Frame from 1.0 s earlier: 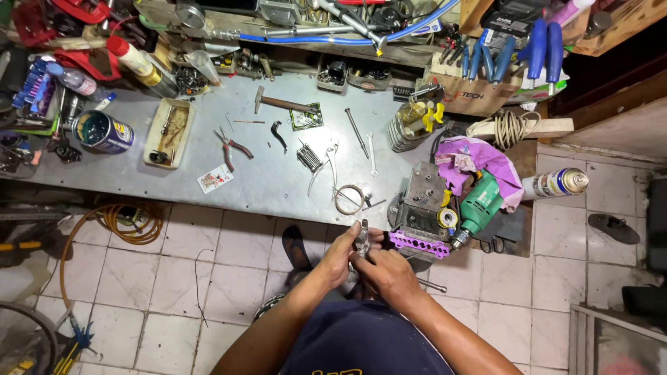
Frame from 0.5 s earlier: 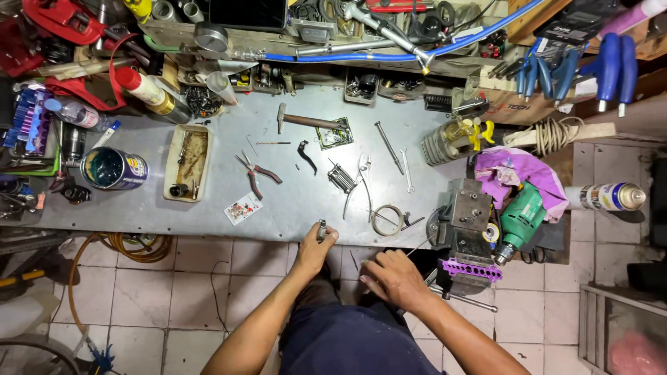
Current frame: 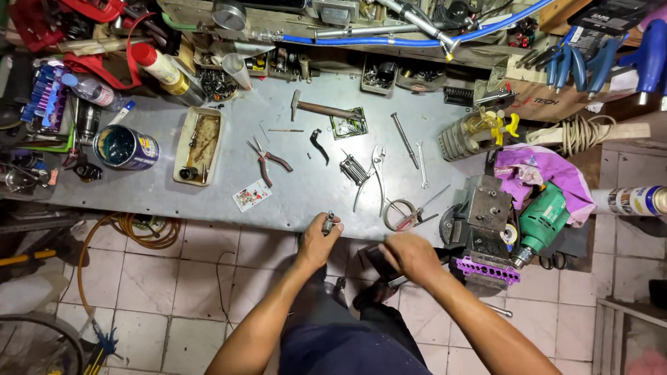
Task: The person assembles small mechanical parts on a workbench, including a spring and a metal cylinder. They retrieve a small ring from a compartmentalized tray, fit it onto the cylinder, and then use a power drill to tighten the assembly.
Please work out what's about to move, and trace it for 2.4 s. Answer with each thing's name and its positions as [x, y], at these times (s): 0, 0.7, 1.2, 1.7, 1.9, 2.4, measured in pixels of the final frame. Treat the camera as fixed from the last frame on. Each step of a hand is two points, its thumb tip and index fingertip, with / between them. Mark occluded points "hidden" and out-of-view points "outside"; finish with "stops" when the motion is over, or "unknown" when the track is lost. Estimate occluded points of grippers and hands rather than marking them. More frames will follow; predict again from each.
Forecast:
small metal cylinder: [328, 223] [310, 208] [304, 210] [302, 204] [302, 201] [310, 205]
left hand: [341, 227]/[338, 224] [319, 204]/[318, 197] [316, 205]/[316, 198] [314, 205]/[314, 195] [313, 204]/[311, 197] [319, 206]/[315, 200]
right hand: [382, 250]/[391, 250] [377, 306]/[381, 301] unknown

